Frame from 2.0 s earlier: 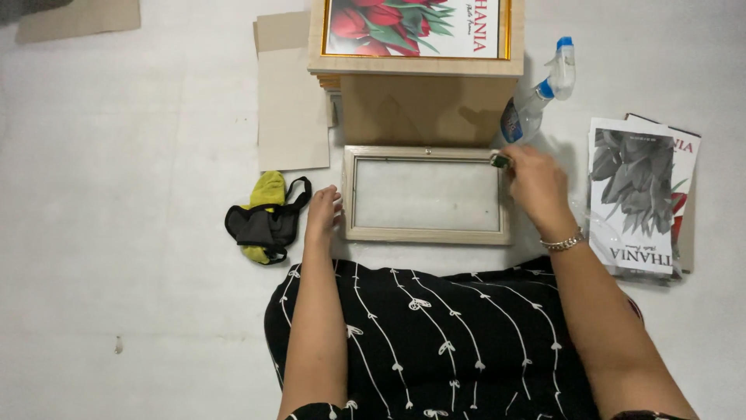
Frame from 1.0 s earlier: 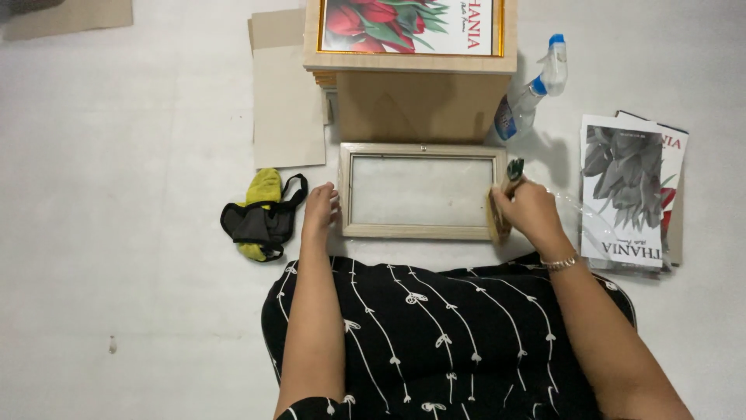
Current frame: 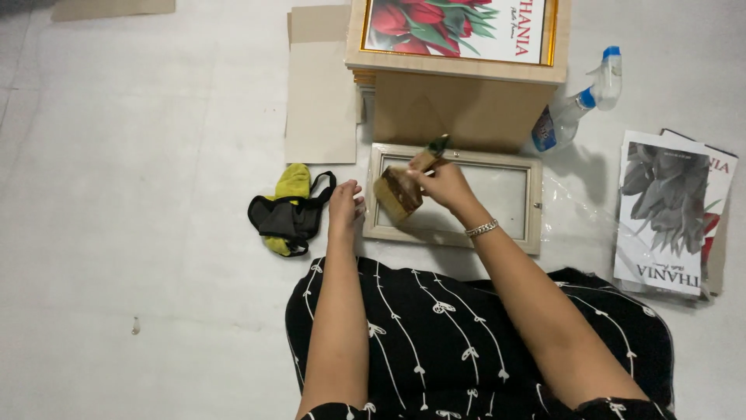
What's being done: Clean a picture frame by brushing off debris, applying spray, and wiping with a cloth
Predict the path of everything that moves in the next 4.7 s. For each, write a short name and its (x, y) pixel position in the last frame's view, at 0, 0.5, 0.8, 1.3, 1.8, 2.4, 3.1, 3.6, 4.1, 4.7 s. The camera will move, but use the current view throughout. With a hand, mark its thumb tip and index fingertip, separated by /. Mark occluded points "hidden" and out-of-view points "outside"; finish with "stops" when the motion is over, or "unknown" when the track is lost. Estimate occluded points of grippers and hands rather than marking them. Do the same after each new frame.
wooden paintbrush with green tip: (410, 181) (421, 143) (410, 187) (433, 162) (532, 169) (426, 189) (449, 201) (428, 204) (528, 221) (474, 208)
right hand: (410, 173)/(417, 169) (423, 136)/(429, 135) (410, 170)/(416, 169) (432, 157)/(443, 162) (521, 172)/(535, 169) (424, 190)/(430, 180) (445, 207)/(453, 197) (429, 203)/(434, 195) (535, 216)/(540, 205) (476, 201)/(474, 198)

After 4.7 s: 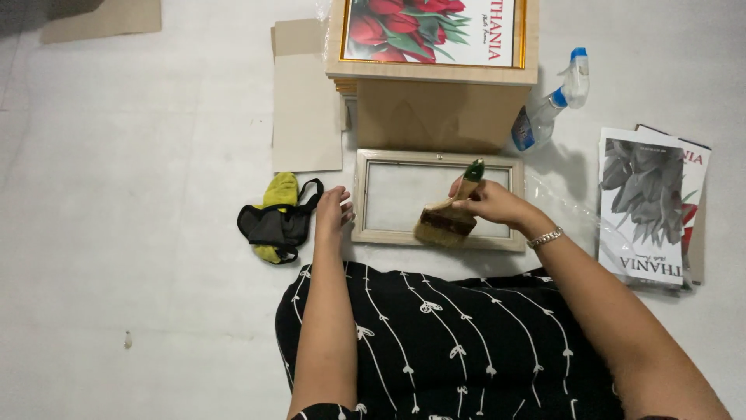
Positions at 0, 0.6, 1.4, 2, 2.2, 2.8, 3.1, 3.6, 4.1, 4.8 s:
wooden paintbrush with green tip: (453, 210) (430, 174) (386, 201) (394, 181) (396, 156) (400, 168) (506, 177) (413, 187) (534, 206) (477, 209)
right hand: (455, 203)/(453, 200) (428, 169)/(435, 161) (381, 191)/(384, 183) (388, 170)/(397, 170) (398, 150)/(406, 143) (395, 165)/(409, 162) (507, 170)/(514, 175) (412, 177)/(424, 175) (538, 201)/(547, 205) (471, 205)/(481, 195)

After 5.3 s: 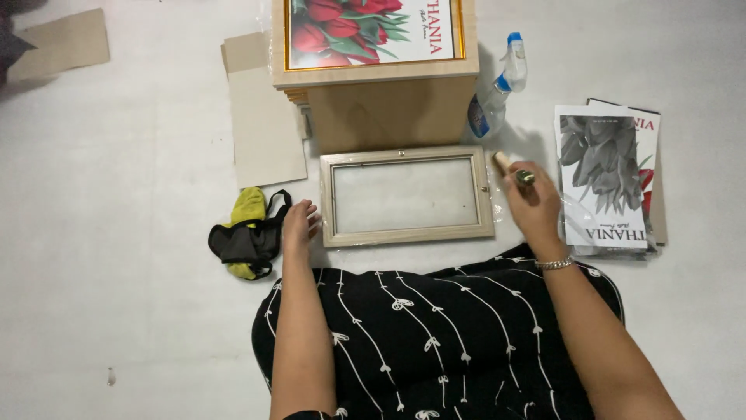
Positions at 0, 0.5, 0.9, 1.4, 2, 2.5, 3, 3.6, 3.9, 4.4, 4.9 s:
wooden paintbrush with green tip: (512, 171) (530, 148) (528, 159) stops
clear spray bottle with blue nozzle: (495, 93) (495, 93) (495, 93) (501, 98) (515, 207) (465, 213) (507, 92) (507, 82) stops
yellow and black cloth: (248, 236) (248, 236) (248, 236) (248, 236) (248, 236) (248, 236) (248, 236) (248, 236) (248, 236) (249, 244) (271, 210)
left hand: (307, 200)/(308, 202) (304, 201)/(305, 204) (304, 202)/(306, 204) (300, 204)/(302, 206) (303, 203)/(305, 205) (304, 200)/(307, 202) (304, 201)/(306, 204) (301, 205)/(304, 208) (297, 208)/(299, 211) (257, 228)/(221, 232) (262, 224)/(250, 232)
right hand: (507, 181)/(510, 172) (516, 179)/(517, 166) (534, 171)/(532, 159) (490, 86)/(512, 81) (477, 192)/(498, 189) (427, 192)/(436, 201) (507, 77)/(535, 55) (536, 150)/(546, 140) (522, 193)/(528, 190) (531, 189)/(535, 186) (498, 183)/(496, 180)

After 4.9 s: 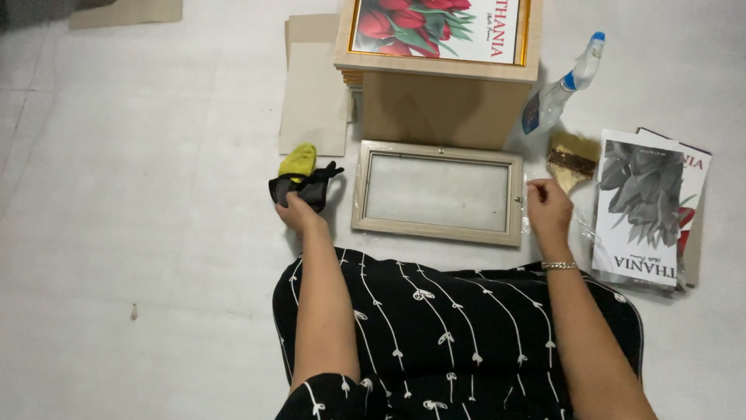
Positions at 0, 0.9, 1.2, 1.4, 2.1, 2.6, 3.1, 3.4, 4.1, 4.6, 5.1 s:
yellow and black cloth: (301, 181) (476, 208) (425, 201) (395, 204) (460, 206) (406, 191) (500, 207) (443, 202) (462, 199) (453, 207) (416, 211)
left hand: (290, 192)/(277, 199) (379, 183)/(370, 182) (376, 181)/(369, 183) (371, 177)/(365, 179) (364, 178)/(361, 180) (363, 179)/(361, 181) (361, 185)/(353, 188) stops
right hand: (529, 189)/(527, 185) (467, 192)/(482, 178) (410, 187)/(422, 171) (377, 189)/(375, 171) (449, 196)/(447, 175) (393, 184)/(386, 164) (492, 194)/(493, 177) (432, 193)/(431, 173) (451, 189)/(447, 169) (443, 198)/(448, 175) (405, 205)/(396, 188)

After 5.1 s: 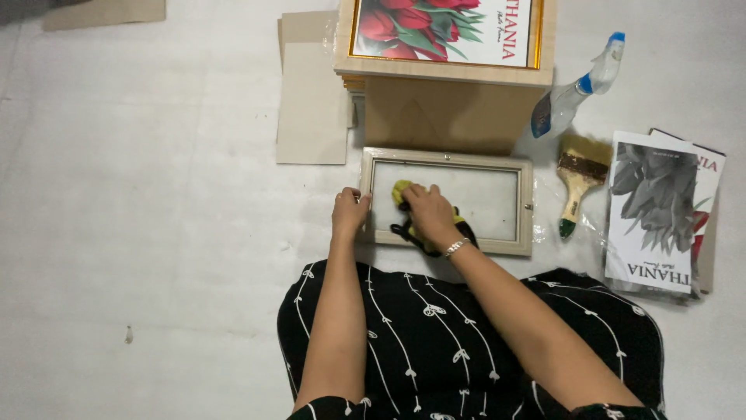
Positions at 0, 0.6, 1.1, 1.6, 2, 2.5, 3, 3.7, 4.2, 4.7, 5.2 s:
yellow and black cloth: (427, 219) (470, 220) (436, 224) (492, 231) (412, 225) (545, 236) (421, 228) (526, 243) (511, 204) (485, 209) (453, 231)
right hand: (415, 212)/(405, 196) (456, 212)/(452, 202) (422, 217)/(414, 208) (479, 223)/(472, 210) (397, 218)/(385, 210) (529, 227)/(515, 220) (401, 215)/(392, 217) (513, 230)/(506, 217) (509, 189)/(501, 172) (479, 200)/(469, 184) (441, 224)/(425, 213)

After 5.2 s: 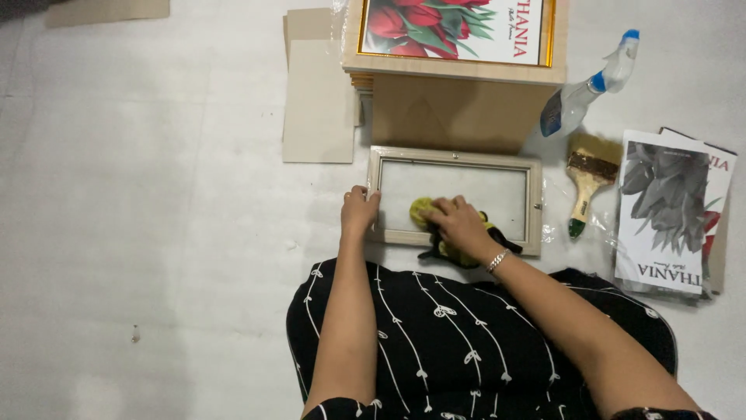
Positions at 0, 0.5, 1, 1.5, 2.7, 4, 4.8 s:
yellow and black cloth: (455, 231) (431, 233) (422, 217) (417, 205) (411, 193) (431, 230) (446, 226)
right hand: (442, 224)/(426, 214) (413, 237)/(399, 226) (408, 210)/(395, 196) (397, 193)/(389, 181) (400, 179)/(389, 164) (414, 224)/(399, 214) (429, 221)/(414, 211)

